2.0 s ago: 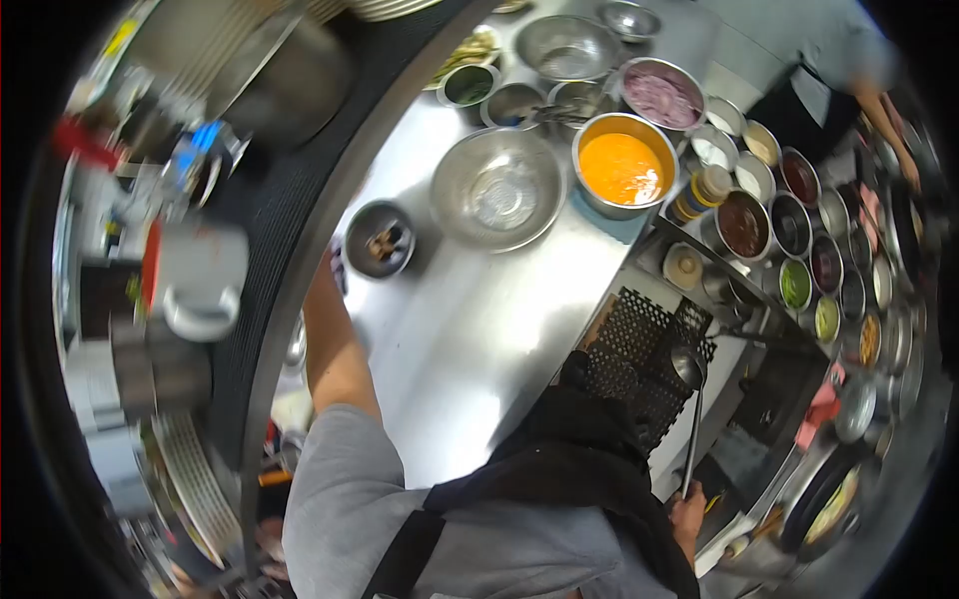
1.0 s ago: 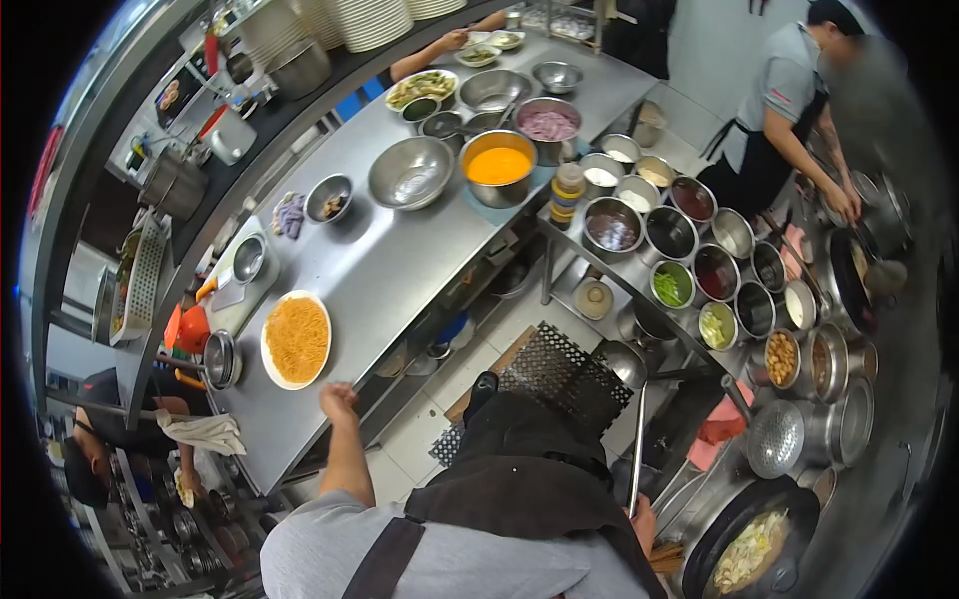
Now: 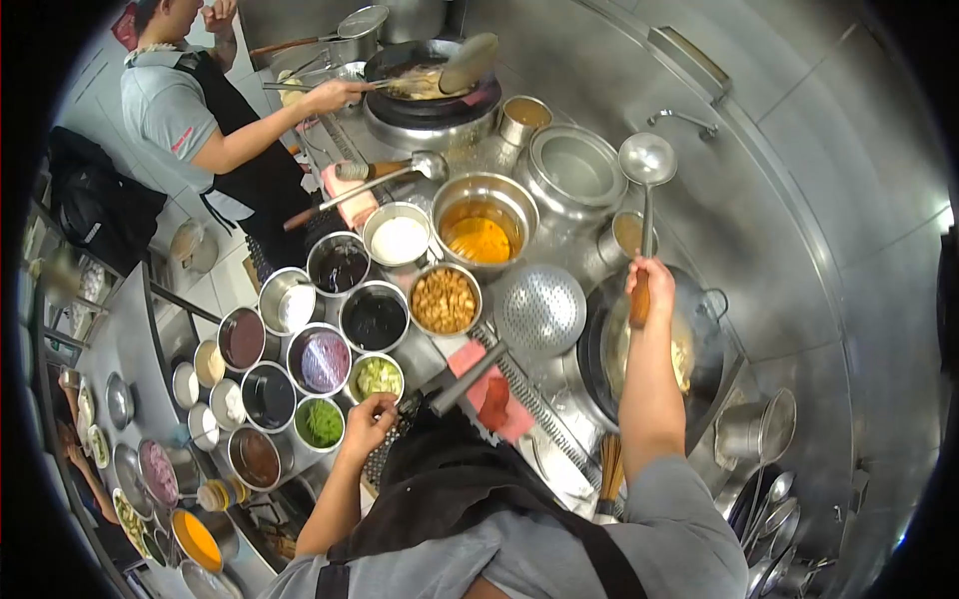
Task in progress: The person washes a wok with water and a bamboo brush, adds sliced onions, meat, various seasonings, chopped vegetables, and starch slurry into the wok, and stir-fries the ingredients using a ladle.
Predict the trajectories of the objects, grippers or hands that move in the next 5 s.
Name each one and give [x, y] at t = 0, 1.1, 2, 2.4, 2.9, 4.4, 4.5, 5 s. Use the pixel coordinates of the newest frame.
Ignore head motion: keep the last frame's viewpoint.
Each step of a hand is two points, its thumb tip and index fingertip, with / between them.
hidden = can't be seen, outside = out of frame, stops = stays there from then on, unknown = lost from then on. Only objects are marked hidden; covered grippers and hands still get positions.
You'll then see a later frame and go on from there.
long steel ladle with wooden handle: [647, 225] [438, 282] [438, 291] [438, 294] [443, 299] [449, 288] stops
left hand: [391, 407]/[393, 397] [374, 255]/[378, 253] [377, 256]/[379, 250] stops
right hand: [639, 255]/[635, 247] [475, 352]/[469, 313] [466, 354]/[469, 318] [464, 356]/[467, 319] [464, 360]/[467, 320] [475, 345]/[469, 305] [474, 352]/[468, 313] [470, 345]/[468, 308]

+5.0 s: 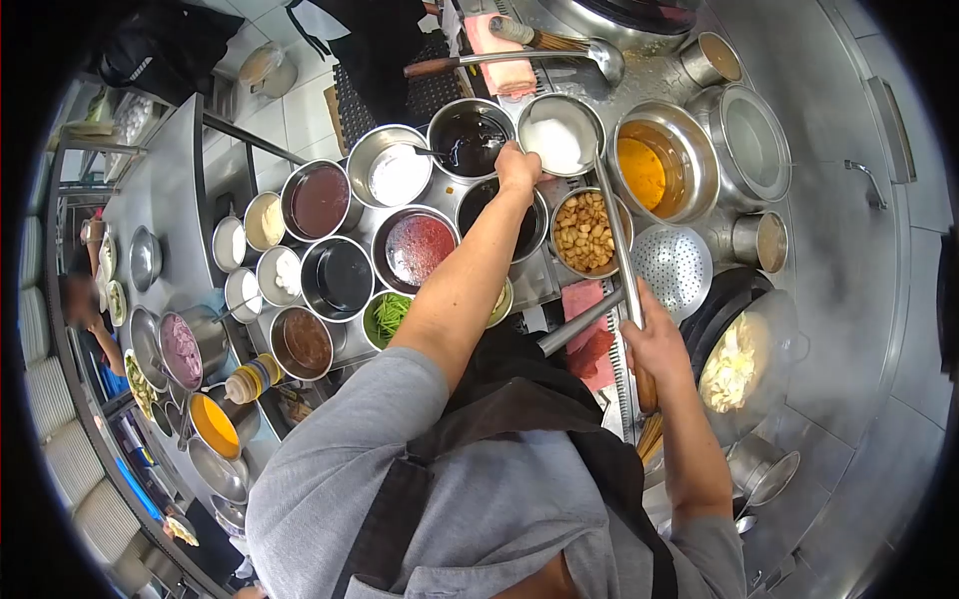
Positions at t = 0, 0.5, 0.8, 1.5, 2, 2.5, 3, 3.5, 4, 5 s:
long steel ladle with wooden handle: [617, 240] [622, 234] [615, 246] [612, 249] [608, 244] [613, 242] [617, 244] [624, 245] [614, 245] [637, 272]
left hand: [532, 155]/[532, 144] [535, 156]/[535, 147] [534, 156]/[533, 147] [537, 156]/[534, 149] [535, 156]/[533, 152] [537, 155]/[534, 152] [537, 154]/[535, 150] [534, 160]/[531, 161] [529, 228]/[529, 222] [555, 285]/[555, 275]
right hand: [625, 320]/[635, 273] [627, 325]/[646, 276] [612, 323]/[624, 277] [610, 334]/[619, 295] [608, 325]/[614, 281] [613, 325]/[626, 278] [624, 327]/[639, 282] [626, 334]/[642, 288] [619, 321]/[631, 277] [662, 375]/[652, 330]

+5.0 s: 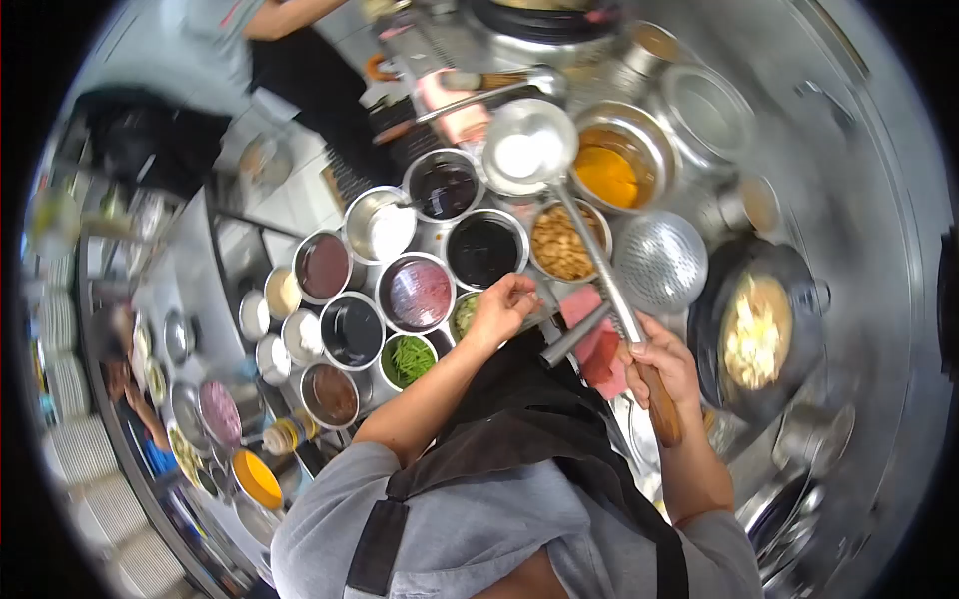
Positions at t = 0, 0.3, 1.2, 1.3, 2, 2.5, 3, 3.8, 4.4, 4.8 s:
long steel ladle with wooden handle: [592, 255] [700, 344] [768, 427] [769, 434] [766, 404] [755, 413] [748, 481] [758, 473] [760, 483] [767, 475]
black wok with stir-fry: [764, 329] [764, 329] [764, 329] [764, 329] [767, 341] [767, 345] [757, 364] [765, 360] stops
red cloth: [601, 359] [601, 359] [636, 380] [665, 395] [717, 388] [719, 394] [703, 433] [719, 415] [707, 422] [721, 425]
left hand: [535, 292]/[534, 284] [606, 361]/[603, 340] [648, 370]/[642, 356] [677, 379]/[674, 373] [724, 380]/[724, 378] [729, 381]/[729, 384] [719, 417]/[719, 418] [725, 405]/[725, 406] [710, 413]/[712, 413] [726, 413]/[727, 413]
right hand: [641, 344]/[626, 306] [707, 450]/[697, 404] [740, 473]/[755, 451] [741, 480]/[757, 459] [737, 462]/[757, 437] [729, 474]/[752, 450] [719, 548]/[742, 527] [712, 535]/[731, 521] [705, 539]/[725, 526] [710, 531]/[728, 520]

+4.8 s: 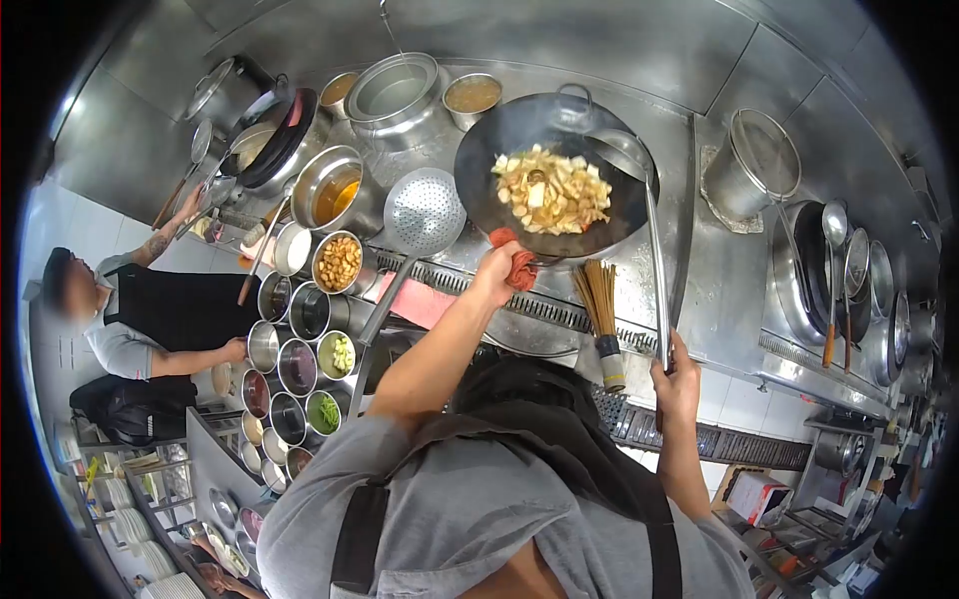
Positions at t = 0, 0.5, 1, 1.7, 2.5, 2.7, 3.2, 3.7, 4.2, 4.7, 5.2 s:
long steel ladle with wooden handle: [656, 247] [658, 277] [618, 174] [641, 262] [630, 271] [639, 271] [654, 270] [655, 263] [657, 279] [608, 213] [563, 187]
black wok with stir-fry: [556, 175] [551, 175] [543, 154] [536, 173] [537, 189] [550, 182] [558, 181] [556, 178] [551, 172] [543, 156] [540, 156]
left hand: [522, 248]/[521, 246] [520, 245]/[521, 244] [519, 230]/[521, 225] [519, 246]/[519, 239] [510, 260]/[513, 263] [522, 250]/[524, 252] [521, 253]/[517, 254] [519, 248]/[515, 250] [521, 238]/[524, 235] [522, 230]/[522, 223] [523, 231]/[519, 225]
right hand: [659, 360]/[673, 329] [693, 371]/[699, 336] [632, 236]/[637, 210] [697, 363]/[697, 327] [643, 381]/[655, 357] [638, 374]/[651, 354] [650, 378]/[663, 360] [654, 366]/[665, 348] [704, 360]/[708, 334] [613, 277]/[620, 258] [602, 253]/[596, 226]

